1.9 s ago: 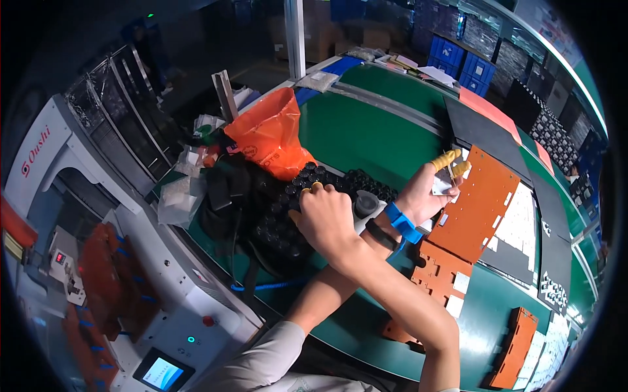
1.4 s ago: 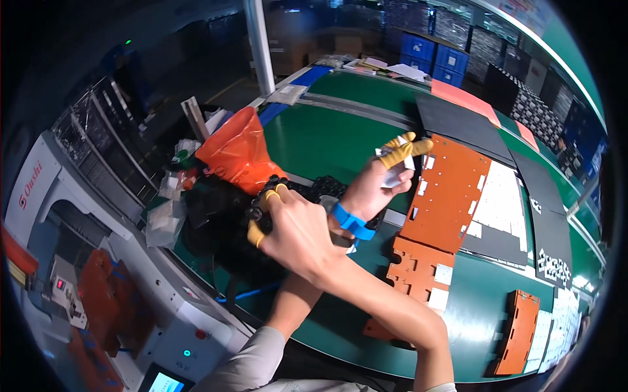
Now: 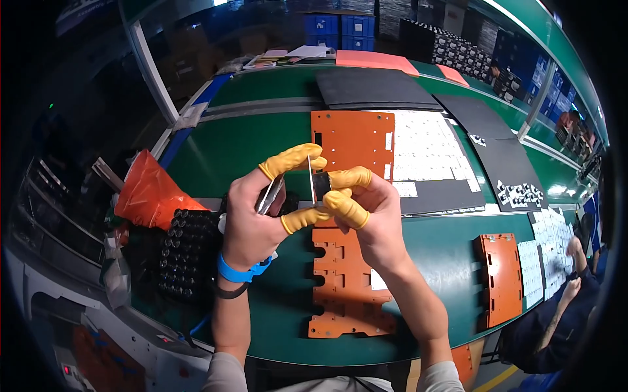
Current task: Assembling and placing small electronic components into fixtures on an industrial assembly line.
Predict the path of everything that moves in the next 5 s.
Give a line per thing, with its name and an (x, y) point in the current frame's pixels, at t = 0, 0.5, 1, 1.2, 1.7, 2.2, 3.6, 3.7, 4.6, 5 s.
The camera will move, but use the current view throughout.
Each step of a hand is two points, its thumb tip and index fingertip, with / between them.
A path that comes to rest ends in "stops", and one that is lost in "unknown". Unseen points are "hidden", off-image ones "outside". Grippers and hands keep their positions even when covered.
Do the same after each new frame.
white square circuit board: (312, 180) (312, 178) (313, 178) (315, 177) (320, 178) (389, 218) (381, 304) (381, 305) hidden hidden
left hand: (331, 216)/(310, 147) (326, 204)/(311, 146) (327, 208)/(315, 153) (330, 206)/(316, 152) (330, 202)/(322, 155) (364, 226)/(371, 189) (367, 191)/(351, 192) (366, 187)/(352, 191) (308, 146)/(312, 153) (300, 143)/(333, 148)
right hand: (324, 200)/(322, 183) (324, 192)/(323, 181) (325, 191)/(325, 182) (327, 188)/(327, 181) (332, 184)/(330, 181) (398, 218)/(401, 220) (391, 302)/(400, 316) (391, 303)/(401, 316) (188, 250)/(194, 244) (182, 247)/(185, 238)

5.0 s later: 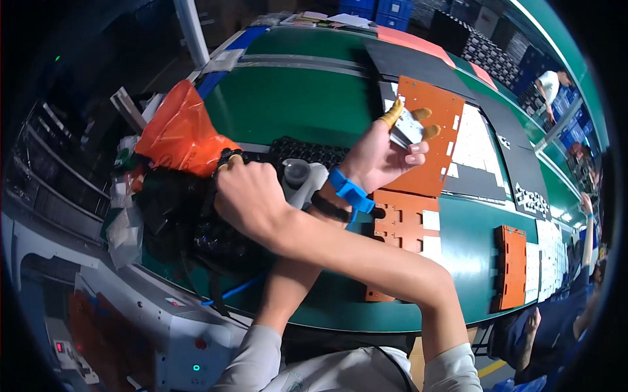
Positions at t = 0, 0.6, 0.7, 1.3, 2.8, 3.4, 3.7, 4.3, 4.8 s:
white square circuit board: (407, 127) (403, 127) (416, 132) (427, 139) (441, 149) (438, 148) (434, 147) (420, 146) (424, 147)
black round lens: (228, 156) (442, 156) (437, 140) (429, 138) (438, 151) (435, 149) (433, 149) (422, 141) (424, 142)
left hand: (397, 101)/(430, 114) (402, 101)/(422, 108) (406, 107)/(430, 120) (421, 127)/(432, 127) (445, 160)/(439, 136) (441, 155)/(436, 136) (438, 153)/(434, 136) (411, 135)/(416, 137) (416, 138)/(418, 143)
right hand: (229, 194)/(234, 183) (439, 167)/(441, 151) (442, 147)/(436, 143) (436, 138)/(427, 146) (441, 161)/(441, 156) (438, 160)/(441, 154) (436, 159)/(434, 156) (431, 155)/(435, 149) (426, 156)/(432, 143)

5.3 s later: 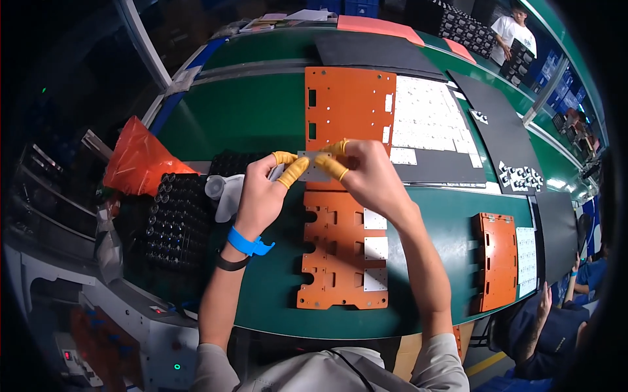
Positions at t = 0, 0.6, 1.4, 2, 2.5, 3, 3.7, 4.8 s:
white square circuit board: (314, 166) (307, 215) hidden hidden hidden (314, 217) stops
black round lens: hidden hidden hidden (167, 187) (167, 189) (260, 190) (285, 186) (286, 192)
left hand: (303, 163)/(302, 166) (297, 211)/(287, 211) (299, 223)/(294, 218) (319, 215)/(303, 215) (310, 217)/(297, 219) (299, 199)/(294, 188) (265, 191)/(294, 193) (271, 196)/(285, 186)
right hand: (326, 156)/(328, 152) (345, 140)/(346, 138) (247, 234)/(249, 221) (172, 201)/(183, 190) (169, 199)/(181, 190) (263, 200)/(266, 179) (292, 190)/(297, 180) (296, 193)/(289, 180)

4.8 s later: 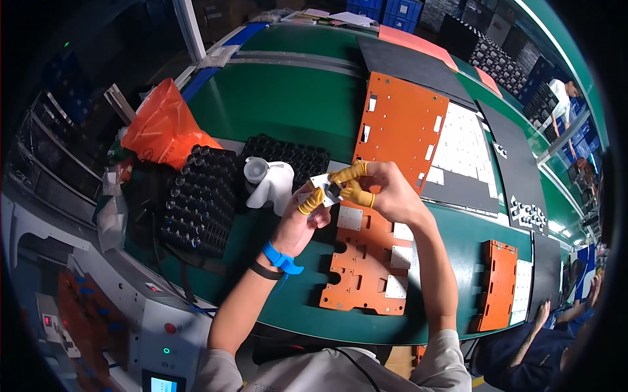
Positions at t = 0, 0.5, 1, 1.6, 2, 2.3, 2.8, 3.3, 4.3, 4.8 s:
white square circuit board: (325, 190) (324, 191) (325, 191) (321, 189) (318, 187) (331, 180) (349, 197) (330, 244) (335, 245) (342, 246)
black round lens: (334, 189) (332, 190) (333, 191) (328, 188) (318, 183) hidden hidden hidden hidden hidden
left hand: (318, 190)/(329, 183) (316, 188)/(330, 183) (316, 187)/(328, 190) (310, 182)/(330, 192) (295, 174)/(328, 183) (304, 177)/(329, 193) (332, 201)/(328, 191) (312, 246)/(309, 242) (321, 247)/(315, 247) (332, 243)/(321, 249)
right hand: (344, 192)/(337, 177) (344, 194)/(337, 178) (341, 196)/(337, 179) (338, 200)/(334, 180) (326, 200)/(322, 173) (345, 188)/(344, 171) (343, 201)/(350, 193) (360, 192)/(361, 185) (359, 195)/(351, 191) (347, 196)/(351, 186)

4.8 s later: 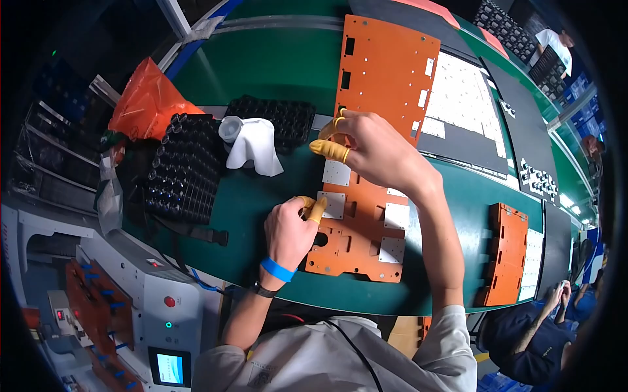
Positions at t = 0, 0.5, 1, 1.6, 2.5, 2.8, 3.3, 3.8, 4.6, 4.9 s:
white square circuit board: hidden hidden hidden hidden hidden (277, 204) (260, 208) (263, 209) stops
black round lens: hidden hidden hidden (184, 123) (303, 173) (299, 188) (277, 202) (273, 204) (273, 208) (273, 210)
left hand: (320, 202)/(309, 209) (320, 203)/(311, 207) (326, 207)/(316, 206) (327, 202)/(315, 197) (308, 185)/(300, 179) (218, 179)/(288, 150) (187, 212)/(256, 156) (188, 216)/(255, 158) (193, 217)/(248, 158) (196, 213)/(252, 159)
right hand: (327, 147)/(334, 138) (323, 150)/(333, 137) (229, 182)/(249, 166) (183, 130)/(198, 120) (304, 190)/(309, 155) (311, 202)/(308, 173) (292, 212)/(285, 190) (290, 208)/(271, 189) (294, 215)/(276, 198) (294, 218)/(273, 199)

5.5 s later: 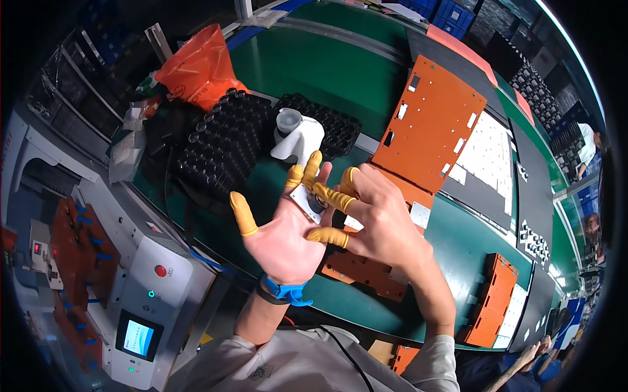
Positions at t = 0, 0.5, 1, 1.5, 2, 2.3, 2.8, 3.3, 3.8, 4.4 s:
white square circuit board: (306, 202) (316, 197) (329, 191) (333, 180) (319, 188) (332, 232) (339, 247) stops
left hand: (226, 194)/(301, 156) (228, 203)/(301, 149) (314, 229)/(312, 150) (313, 189)/(329, 180) (313, 185)/(314, 187) (329, 227)/(313, 225) (329, 243)/(321, 240) (330, 244)/(326, 241) (335, 244)/(325, 243) (339, 246)/(320, 248)
right hand: (320, 236)/(326, 192) (333, 218)/(332, 187) (329, 205)/(340, 191) (328, 196)/(338, 188) (341, 188)/(346, 165) (386, 150)/(387, 144) (378, 153)/(381, 145) (383, 149)/(386, 143) (382, 148)/(390, 149) (445, 120)/(469, 106)

